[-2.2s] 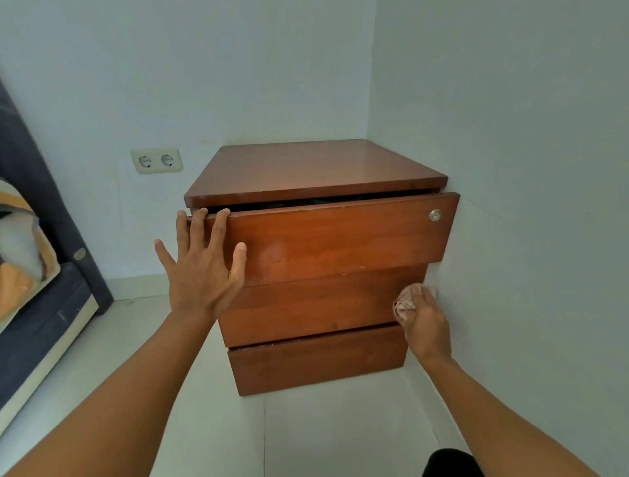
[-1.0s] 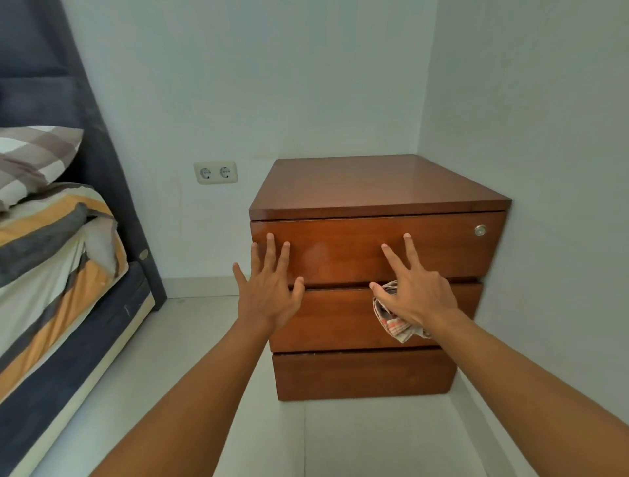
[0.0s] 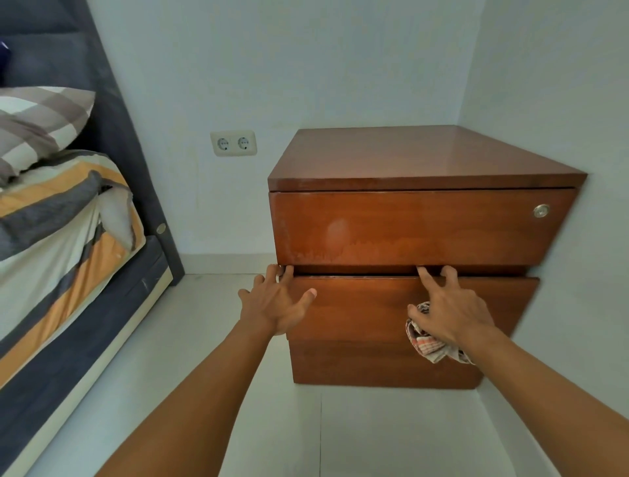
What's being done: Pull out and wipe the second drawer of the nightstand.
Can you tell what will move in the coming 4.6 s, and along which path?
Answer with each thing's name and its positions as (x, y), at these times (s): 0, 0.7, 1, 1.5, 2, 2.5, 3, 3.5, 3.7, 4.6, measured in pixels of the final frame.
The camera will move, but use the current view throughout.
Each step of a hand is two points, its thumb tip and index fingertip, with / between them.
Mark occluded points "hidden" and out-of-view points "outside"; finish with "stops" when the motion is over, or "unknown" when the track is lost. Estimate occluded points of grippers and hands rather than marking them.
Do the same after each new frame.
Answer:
pink checked cloth: (430, 340) (317, 265) (314, 296) (340, 301) (407, 301) (526, 301) (446, 296) (512, 299) (532, 296) (503, 319)
plain wooden drawer: (405, 309) (407, 327) (404, 327) (410, 328) (415, 328) (413, 328) (403, 328) (399, 329) (410, 330) (405, 334)
left hand: (316, 287)/(291, 266) (290, 304)/(291, 294) (292, 301)/(286, 296) (291, 309)/(288, 291) (320, 311)/(314, 278) (319, 313)/(314, 276) (327, 330)/(317, 279) (326, 334)/(318, 279) (323, 339)/(317, 283) (337, 323)/(317, 289)
right hand: (407, 301)/(422, 265) (308, 230)/(321, 230) (295, 302)/(301, 279) (318, 304)/(327, 288) (398, 298)/(398, 291) (531, 296)/(526, 293) (439, 298)/(426, 282) (506, 309)/(502, 286) (532, 313)/(518, 285) (477, 334)/(498, 303)

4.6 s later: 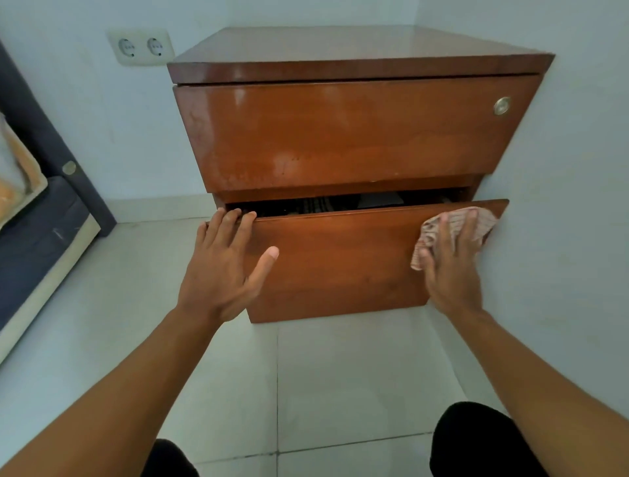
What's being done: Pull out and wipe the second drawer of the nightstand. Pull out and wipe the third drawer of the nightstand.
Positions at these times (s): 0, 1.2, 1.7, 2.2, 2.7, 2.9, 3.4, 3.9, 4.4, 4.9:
pink checked cloth: (450, 231) (455, 247) (405, 266) (377, 322) (377, 326) (379, 323) (388, 321) (272, 275) (270, 293) (310, 291)
plain wooden drawer: (352, 253) (352, 244) (355, 237) (348, 227) stops
plain wooden drawer: (339, 302) (339, 302) (339, 302) (339, 302) (344, 288) (345, 291) (347, 301) stops
left hand: (272, 245)/(251, 212) (272, 237)/(250, 209) (276, 245)/(238, 215) (271, 285)/(251, 259) (270, 290)/(244, 274) (269, 291)/(244, 273) (264, 289)/(247, 281) (244, 303)/(242, 288) (238, 304)/(243, 289) (271, 302)/(269, 280)
right hand: (425, 249)/(447, 215) (437, 267)/(453, 235) (404, 252)/(410, 230) (365, 308)/(374, 260) (363, 313)/(372, 262) (365, 308)/(371, 263) (362, 299)/(366, 261) (278, 296)/(265, 270) (268, 312)/(256, 284) (317, 299)/(304, 280)

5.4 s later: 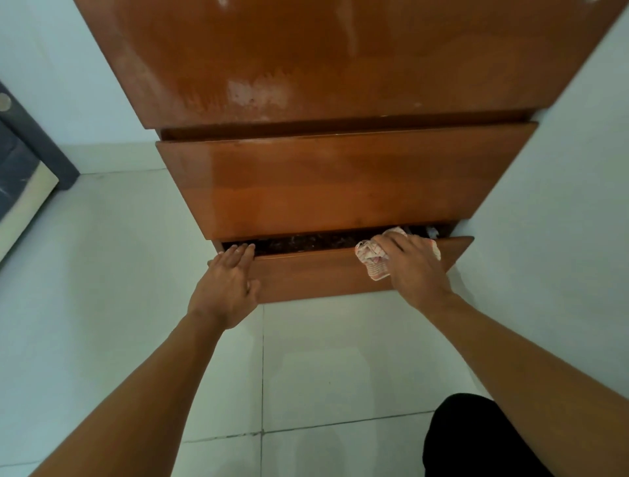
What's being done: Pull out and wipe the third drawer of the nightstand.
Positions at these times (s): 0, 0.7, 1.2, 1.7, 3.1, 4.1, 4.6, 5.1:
pink checked cloth: (386, 253) (446, 240) (349, 256) (419, 241) (309, 284) (391, 289) (361, 344) (352, 325)
plain wooden drawer: (339, 272) (338, 271) (339, 271) (335, 274) (338, 271) (337, 274) (341, 273) (335, 257)
left hand: (253, 275)/(248, 247) (260, 275)/(251, 244) (261, 274)/(252, 242) (259, 275)/(251, 240) (257, 279)/(245, 246) (260, 278)/(249, 247) (256, 307)/(233, 263) (264, 282)/(238, 245)
right hand: (398, 269)/(379, 239) (456, 256)/(447, 236) (352, 272)/(338, 239) (420, 251)/(419, 235) (286, 290)/(317, 270) (408, 246)/(403, 263) (342, 305)/(358, 254) (338, 280)/(354, 234)

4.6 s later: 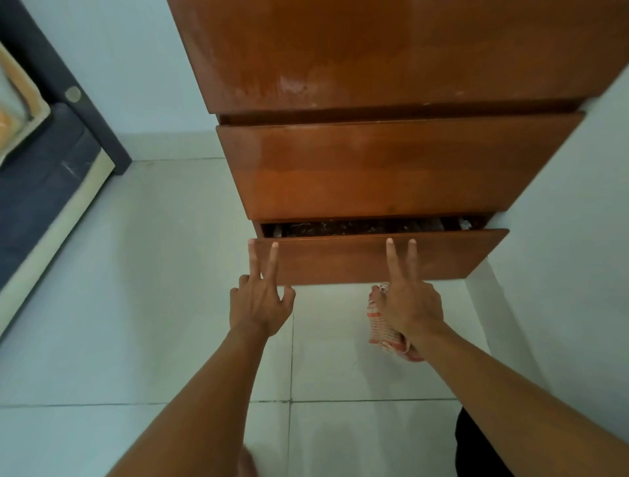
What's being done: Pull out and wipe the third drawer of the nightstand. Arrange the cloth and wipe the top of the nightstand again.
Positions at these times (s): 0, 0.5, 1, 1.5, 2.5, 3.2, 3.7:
pink checked cloth: (389, 326) (381, 308) (367, 282) (384, 110) hidden hidden hidden
plain wooden drawer: (371, 259) (366, 244) stops
left hand: (291, 284)/(273, 242) (299, 262)/(277, 227) (309, 241)/(307, 254) (370, 127)/(381, 159) unknown
right hand: (372, 289)/(391, 240) (369, 265)/(387, 221) (354, 265)/(367, 209) (417, 107)/(389, 5) unknown

